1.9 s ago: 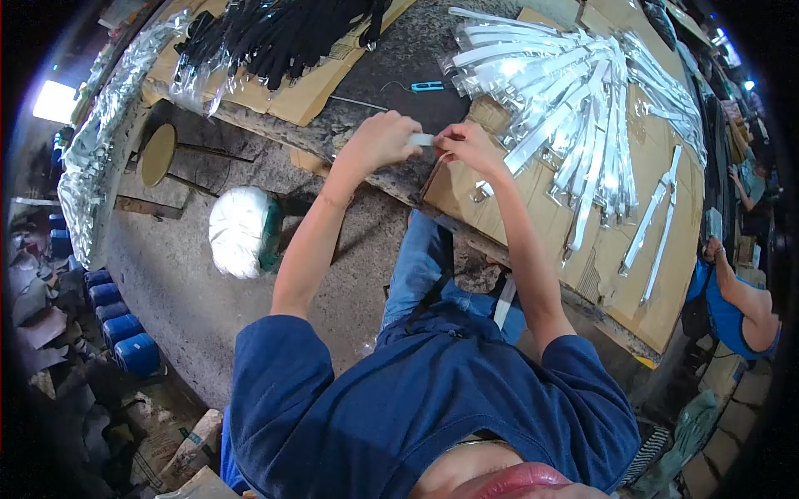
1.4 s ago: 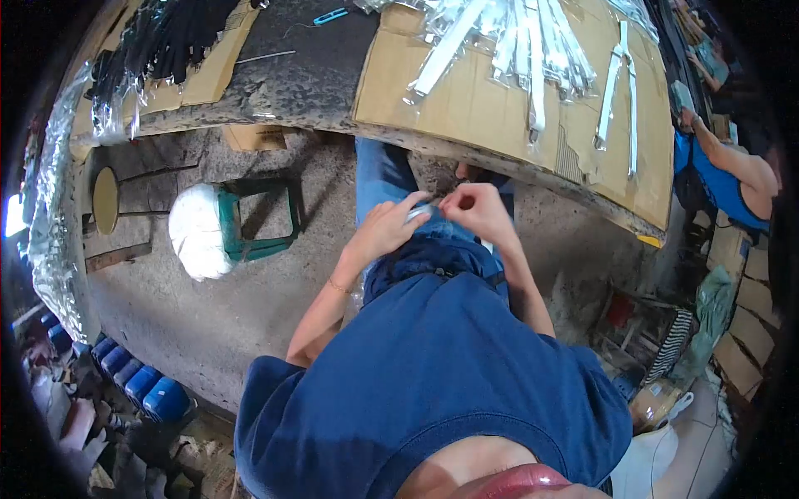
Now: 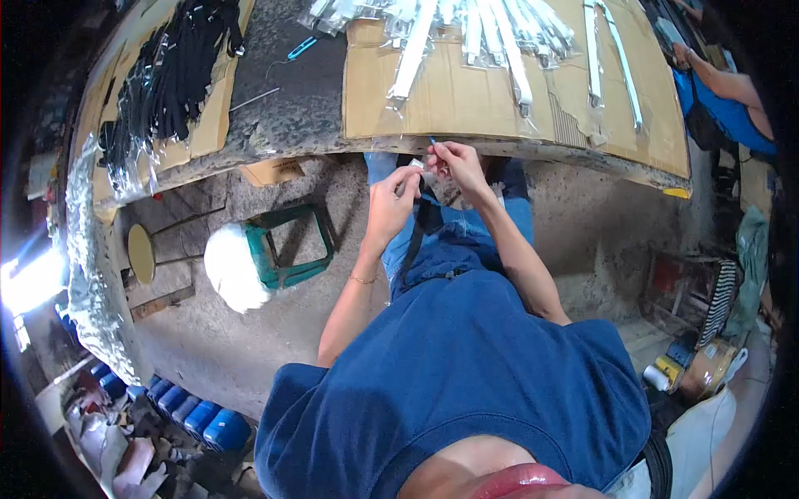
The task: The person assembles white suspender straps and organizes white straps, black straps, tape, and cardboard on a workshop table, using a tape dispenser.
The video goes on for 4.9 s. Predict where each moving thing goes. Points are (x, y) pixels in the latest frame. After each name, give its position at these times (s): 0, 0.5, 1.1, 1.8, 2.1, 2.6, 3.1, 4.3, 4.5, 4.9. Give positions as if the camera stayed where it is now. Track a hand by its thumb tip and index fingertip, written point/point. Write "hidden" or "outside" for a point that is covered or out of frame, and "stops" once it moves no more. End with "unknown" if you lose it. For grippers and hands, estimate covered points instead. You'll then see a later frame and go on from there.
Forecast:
roll of clear tape: (413, 172) (427, 205) (420, 197) (429, 190) (449, 165) (432, 181) (427, 165) (456, 206) stops
left hand: (415, 175)/(421, 171) (432, 208)/(437, 203) (427, 202)/(431, 198) (433, 171)/(432, 168) (423, 141)/(432, 139) (436, 166)/(441, 167) (429, 156)/(433, 153) (455, 193)/(457, 190) (456, 193)/(458, 189) (450, 187)/(456, 182)
right hand: (439, 143)/(430, 152) (432, 149)/(427, 153) (446, 159)/(442, 164) (461, 166)/(455, 169) (472, 165)/(466, 170) (468, 153)/(462, 157) (456, 153)/(451, 156) (464, 180)/(461, 171) (463, 180)/(461, 170) (455, 175)/(453, 167)

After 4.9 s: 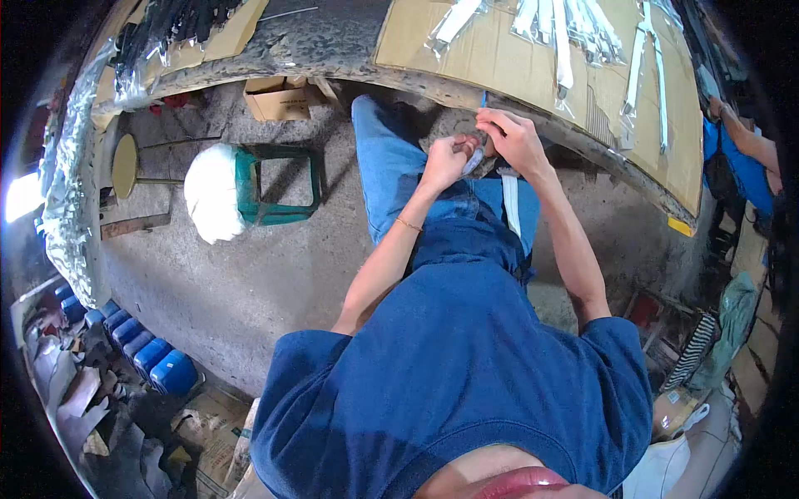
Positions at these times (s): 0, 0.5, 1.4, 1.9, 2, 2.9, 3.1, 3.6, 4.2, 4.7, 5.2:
roll of clear tape: (472, 160) (477, 152) (487, 136) (482, 137) (483, 138) (485, 132) (483, 132) (485, 150) stops
left hand: (470, 142)/(477, 140) (473, 145)/(475, 136) (481, 126)/(482, 124) (478, 124)/(480, 121) (477, 126)/(480, 121) (479, 125)/(481, 119) (478, 126)/(479, 120) (477, 126)/(482, 129) (477, 120)/(479, 123) (471, 120)/(474, 122) (471, 131)/(475, 129)
right hand: (483, 125)/(483, 116) (484, 128)/(483, 119) (494, 108)/(491, 99) (491, 110)/(486, 99) (492, 112)/(487, 102) (492, 111)/(490, 104) (490, 109)/(489, 101) (482, 107)/(483, 99) stops

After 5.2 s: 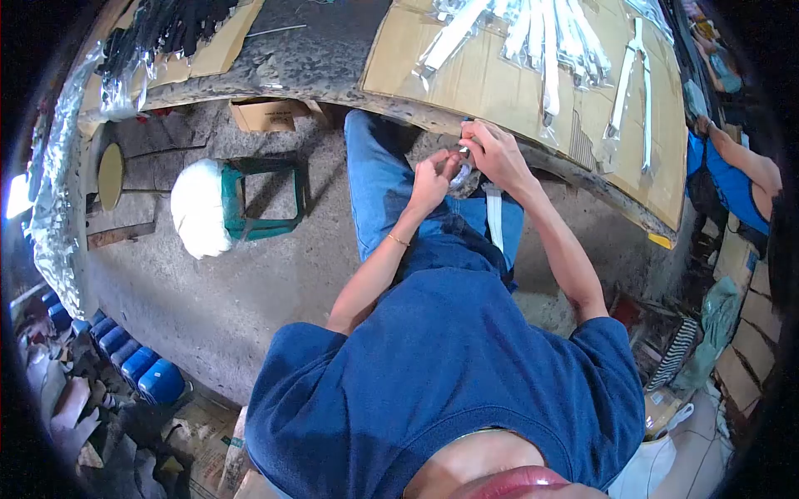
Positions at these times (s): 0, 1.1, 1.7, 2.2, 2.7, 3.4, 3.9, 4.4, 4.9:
roll of clear tape: (463, 177) (447, 168) (435, 151) (367, 49) (346, 25) (346, 14) (358, 17) stops
white suspenders in clear plastic: (458, 27) (458, 27) (458, 27) (458, 27) (458, 27) (458, 27) outside outside hidden
left hand: (455, 159)/(460, 156) (444, 154)/(445, 151) (432, 133)/(435, 131) (380, 34)/(364, 42) (393, 31)/(389, 26) (426, 6)/outside outside outside unknown
right hand: (466, 141)/(468, 132) (469, 135)/(472, 127) (443, 130)/(447, 79) (416, 28)/outside (433, 22)/outside (506, 3)/outside outside outside unknown

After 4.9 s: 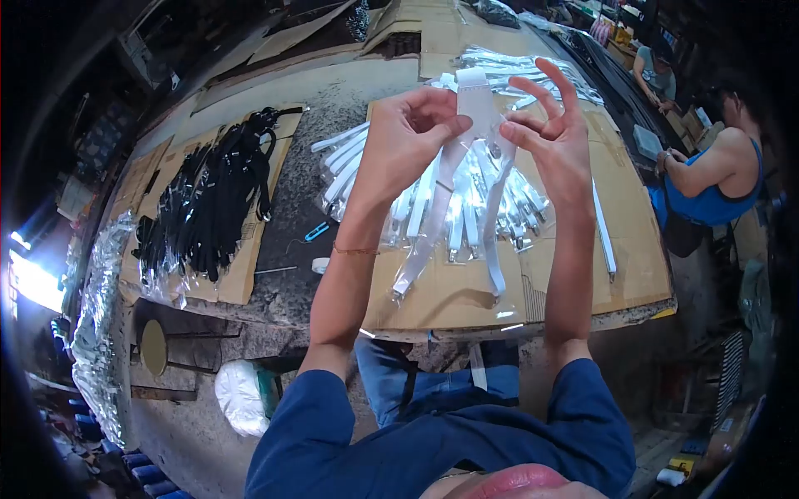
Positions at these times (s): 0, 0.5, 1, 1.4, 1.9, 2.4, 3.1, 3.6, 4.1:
white suspenders in clear plastic: (476, 125) (487, 145) (509, 162) (583, 169) (581, 177) (587, 159) (580, 174) (589, 175) (599, 186)
left hand: (464, 124)/(461, 106) (473, 166)/(458, 135) (501, 178)/(488, 146) (566, 207)/(526, 124) (556, 205)/(542, 179) (558, 233)/(544, 198) (591, 170)/(582, 127) (603, 210)/(657, 186) (629, 178)/(651, 170)
right hand: (501, 130)/(535, 63) (523, 148)/(582, 42) (542, 159)/(603, 48) (608, 165)/(700, 91) (605, 171)/(721, 113) (627, 177)/(729, 97) (616, 171)/(720, 77) unknown

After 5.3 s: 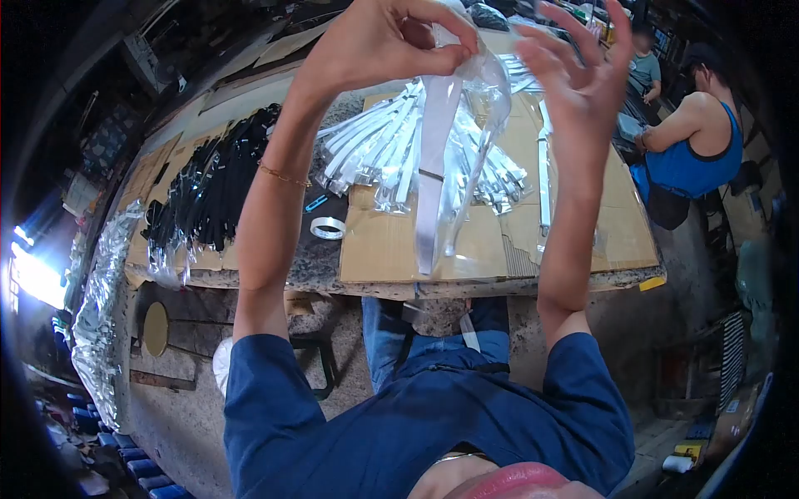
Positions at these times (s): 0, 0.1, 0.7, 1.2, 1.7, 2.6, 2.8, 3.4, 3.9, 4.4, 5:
white suspenders in clear plastic: (459, 72) (456, 72) (461, 79) (463, 90) (468, 98) (467, 84) (459, 86) (441, 83) (445, 82) (448, 76) (459, 70)
left hand: (459, 54)/(475, 50) (449, 58)/(461, 52) (459, 56)/(462, 44) (463, 70)/(472, 54) (464, 76)/(471, 65) (457, 77)/(452, 62) (452, 84)/(446, 72) (419, 78)/(413, 67) (420, 76)/(413, 60) (450, 58)/(440, 51) (442, 75)/(439, 43)
right hand: (501, 48)/(606, 4) (548, 46)/(619, 16) (476, 61)/(523, 8) (471, 66)/(518, 16) (481, 77)/(483, 53) (476, 79)/(472, 63) (466, 76)/(465, 56) (449, 72)/(438, 70) (452, 69)/(449, 47) (470, 59)/(459, 51) outside/(432, 0)

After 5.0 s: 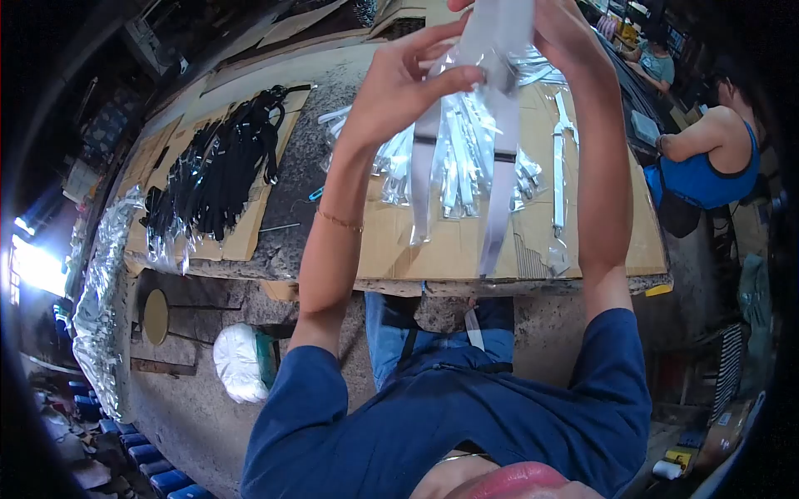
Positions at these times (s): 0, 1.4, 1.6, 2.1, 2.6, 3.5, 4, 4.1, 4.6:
roll of clear tape: hidden hidden hidden (285, 242) (366, 341) (397, 331) (393, 324) (393, 325) (396, 319)
white suspenders in clear plastic: (487, 62) (388, 226) stops
left hand: (474, 70)/(470, 32) (354, 212)/(342, 205) (347, 220)/(337, 216) (339, 250)/(332, 248) (399, 340)/(394, 331) (424, 327)/(426, 317) (420, 316)/(423, 312) (421, 314)/(423, 310) (421, 308)/(425, 311)
right hand: outside (366, 200)/(361, 192) (359, 222)/(358, 216) (371, 233)/(370, 235) (422, 297)/(419, 296) (432, 306)/(431, 304) (424, 299)/(423, 296) stops

